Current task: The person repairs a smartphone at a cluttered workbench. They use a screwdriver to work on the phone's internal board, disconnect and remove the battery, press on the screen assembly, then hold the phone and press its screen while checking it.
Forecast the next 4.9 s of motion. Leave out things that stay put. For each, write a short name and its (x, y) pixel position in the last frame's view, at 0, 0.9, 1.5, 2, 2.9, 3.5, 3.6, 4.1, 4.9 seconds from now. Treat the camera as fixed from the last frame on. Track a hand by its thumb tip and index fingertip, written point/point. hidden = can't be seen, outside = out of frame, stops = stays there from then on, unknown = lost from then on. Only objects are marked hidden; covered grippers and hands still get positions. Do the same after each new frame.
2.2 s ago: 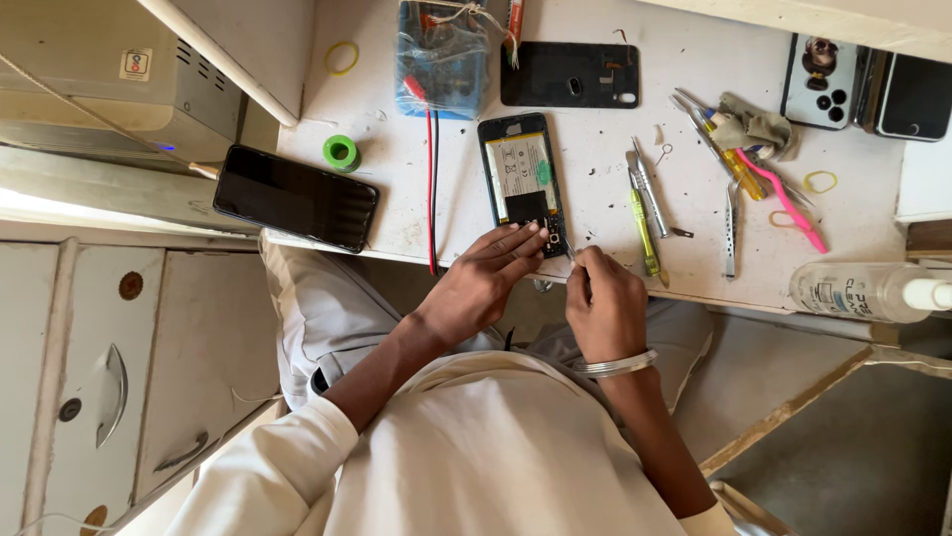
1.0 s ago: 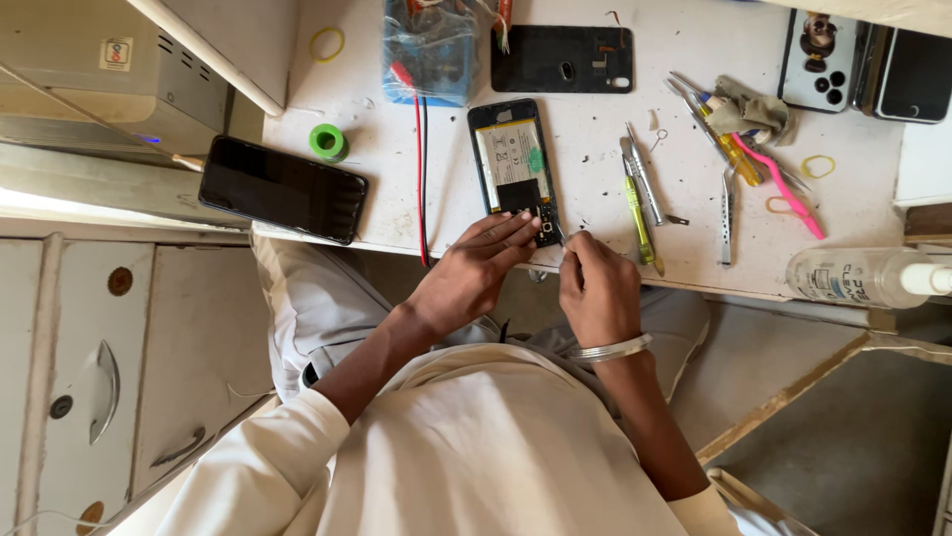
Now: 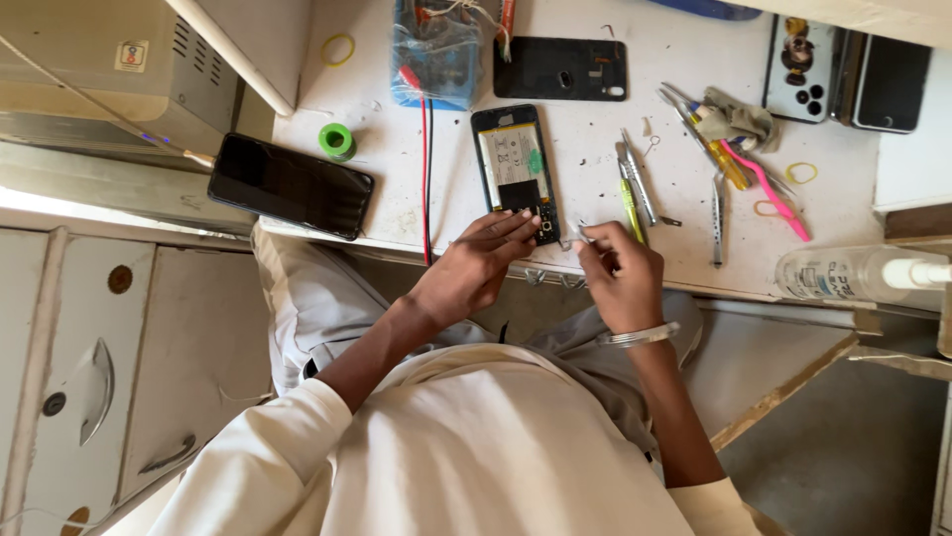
metal tweezers: (591, 243) (571, 234) (575, 252) (583, 287) (553, 299) (577, 251) (576, 249) (571, 242) (584, 246)
left hand: (501, 261)/(530, 243) (503, 261)/(531, 244) (504, 259)/(533, 242) (545, 242)/(550, 214) (524, 268)/(523, 271) (519, 261)/(512, 213) (516, 259)/(514, 216) (512, 252)/(513, 217) (512, 248)/(514, 215)
right hand: (577, 241)/(587, 235) (564, 235)/(569, 245) (585, 258)/(576, 265) (593, 297)/(582, 301) (561, 313)/(554, 317) (568, 248)/(578, 244) (567, 247)/(579, 246) (564, 240)/(571, 250) (574, 247)/(586, 250)

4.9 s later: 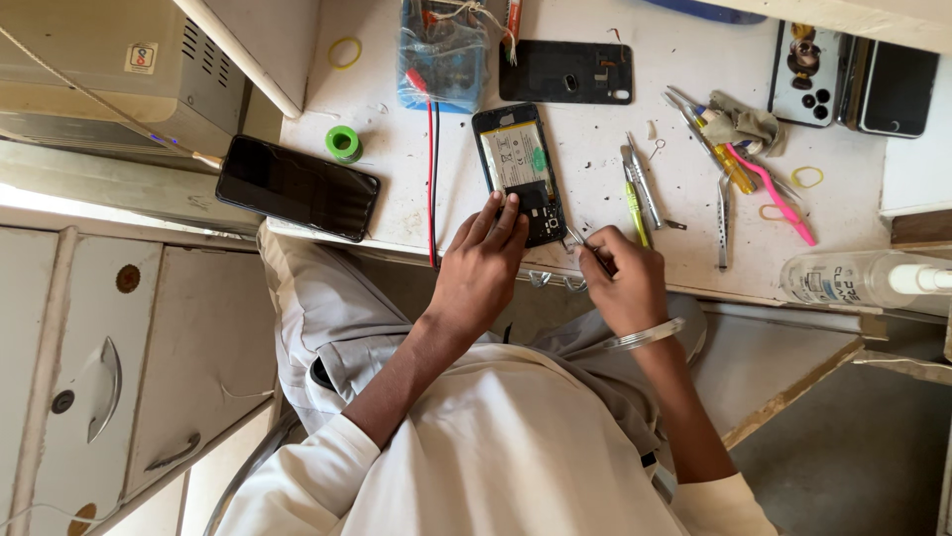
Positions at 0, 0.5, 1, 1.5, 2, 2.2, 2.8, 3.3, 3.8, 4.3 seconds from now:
metal tweezers: (588, 249) (570, 253) (575, 244) (566, 239) (572, 255) (568, 251) (579, 239) (599, 232) (575, 211) (562, 216)
right hand: (578, 249)/(590, 253) (577, 259)/(580, 243) (575, 244)/(582, 246) (559, 241)/(570, 248) (564, 252)/(576, 264) (566, 248)/(576, 260) (572, 235)/(583, 239) (582, 227)/(595, 237) (562, 218)/(570, 221) (556, 225)/(574, 213)

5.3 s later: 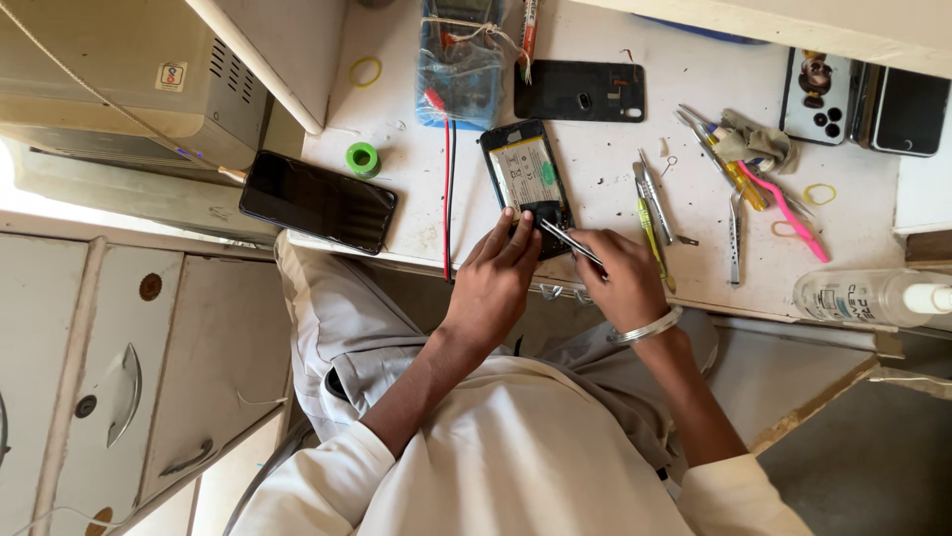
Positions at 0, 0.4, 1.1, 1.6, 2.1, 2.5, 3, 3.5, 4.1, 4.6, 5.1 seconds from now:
metal tweezers: (571, 243) (570, 236) (612, 283) (579, 315) (580, 311) (575, 311) (582, 311) (564, 334) (591, 265) (581, 256) (581, 250)
left hand: (527, 263)/(533, 232) (525, 262)/(531, 231) (549, 256)/(553, 233) (540, 228)/(534, 237) (544, 225)/(541, 223) (543, 219)/(542, 215) (534, 168)/(531, 174) (541, 305)/(540, 303) (530, 261)/(528, 223) (523, 280)/(533, 242) (523, 282)/(534, 241)
right hand: (578, 255)/(574, 231) (575, 251)/(574, 229) (605, 297)/(601, 302) (571, 323)/(569, 331) (573, 321)/(571, 330) (568, 324)/(567, 332) (575, 322)/(570, 331) (560, 339)/(566, 324) (588, 268)/(594, 278) (579, 261)/(589, 277) (587, 256)/(583, 286)

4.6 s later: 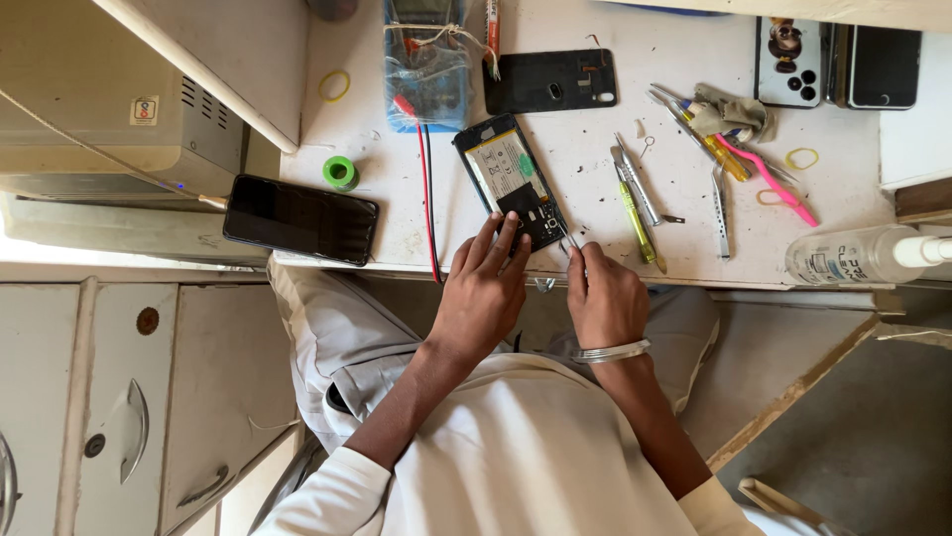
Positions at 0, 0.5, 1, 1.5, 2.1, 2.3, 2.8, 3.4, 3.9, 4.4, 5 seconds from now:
metal tweezers: (573, 246) (572, 240) (592, 219) (578, 254) (573, 244) (571, 245) (568, 229) (568, 223) (563, 208) (562, 223) (561, 230)
left hand: (518, 276)/(523, 236) (518, 278)/(524, 236) (525, 277)/(526, 235) (524, 276)/(525, 235) (513, 283)/(522, 241) (514, 281)/(524, 239) (504, 276)/(524, 236) (508, 274)/(528, 232) (512, 270)/(526, 226) (537, 216)/(519, 164) (528, 229)/(523, 179)
right hand: (571, 250)/(583, 266) (579, 245)/(579, 275) (600, 230)/(599, 261) (577, 257)/(587, 273) (576, 254)/(587, 260) (572, 252)/(584, 265) (568, 233)/(574, 243) (571, 225)/(583, 239) (565, 212)/(575, 222) (563, 221)/(574, 238) (561, 232)/(572, 250)

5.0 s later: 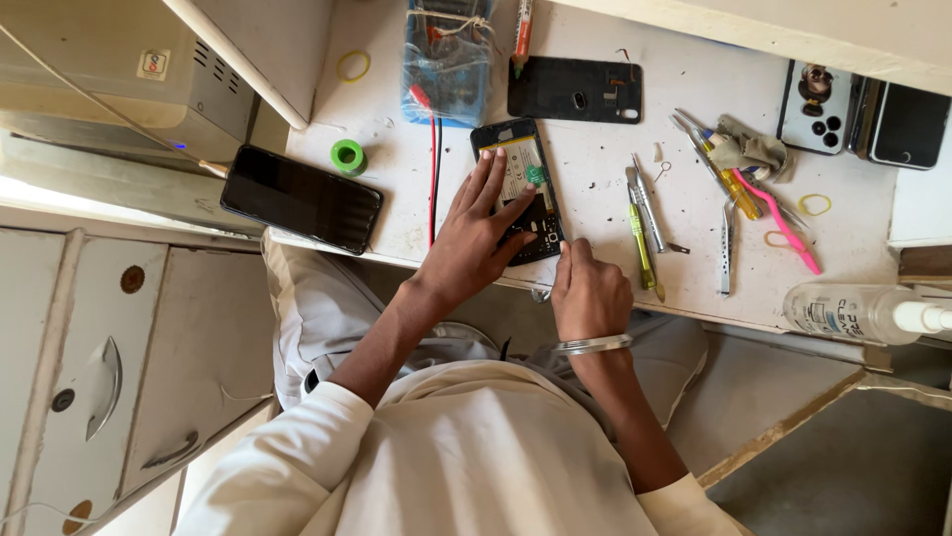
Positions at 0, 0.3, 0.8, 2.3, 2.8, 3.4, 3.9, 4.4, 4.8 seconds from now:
metal tweezers: (564, 241) (562, 231) (581, 229) (586, 222) (601, 168) (582, 254) (551, 307) (579, 265) (573, 264)
left hand: (531, 235)/(533, 185) (531, 238)/(534, 188) (532, 234)/(534, 184) (536, 235)/(537, 188) (538, 235)/(539, 188) (539, 235)/(538, 189) (530, 265)/(533, 273) (537, 284)/(534, 230) (539, 296)/(540, 235)
right hand: (563, 243)/(572, 262) (564, 236)/(573, 253) (581, 230)/(581, 261) (598, 228)/(597, 259) (607, 173)/(604, 206) (579, 253)/(590, 274) (546, 317)/(563, 330) (570, 256)/(584, 275) (565, 249)/(579, 270)

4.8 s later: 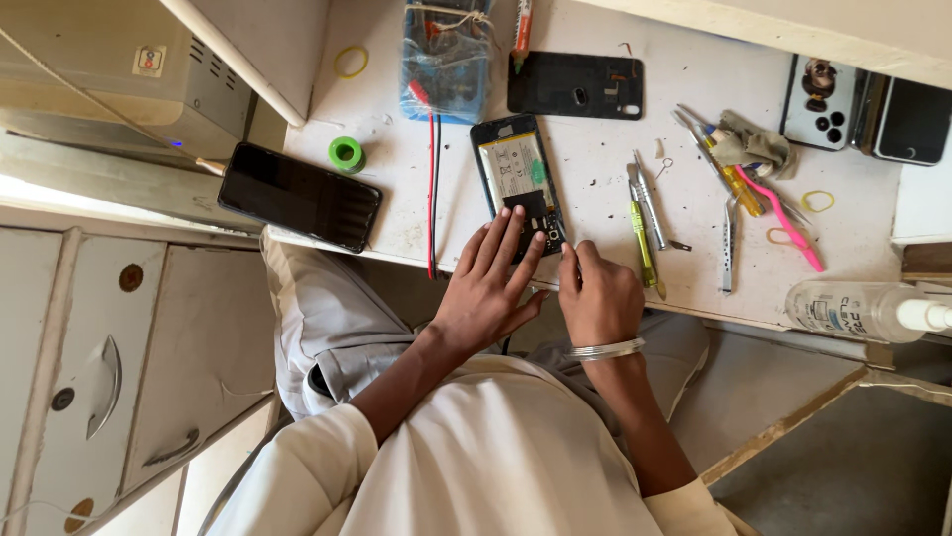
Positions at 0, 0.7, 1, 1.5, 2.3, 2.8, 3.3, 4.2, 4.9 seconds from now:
metal tweezers: (574, 261) (567, 228) (565, 215) (574, 241) (563, 205) (571, 240) (577, 248) (614, 211) (584, 227)
left hand: (540, 293)/(540, 232) (541, 300)/(543, 240) (543, 299)/(544, 236) (545, 292)/(547, 233) (545, 294)/(547, 231) (546, 293)/(547, 234) (546, 292)/(548, 242) (549, 286)/(547, 234) (533, 219)/(543, 204)
right hand: (566, 246)/(579, 267) (567, 238)/(575, 255) (562, 218)/(573, 236) (571, 245)/(582, 266) (565, 208)/(575, 224) (568, 244)/(576, 264) (572, 243)/(587, 265) (619, 224)/(615, 260) (585, 234)/(584, 260)

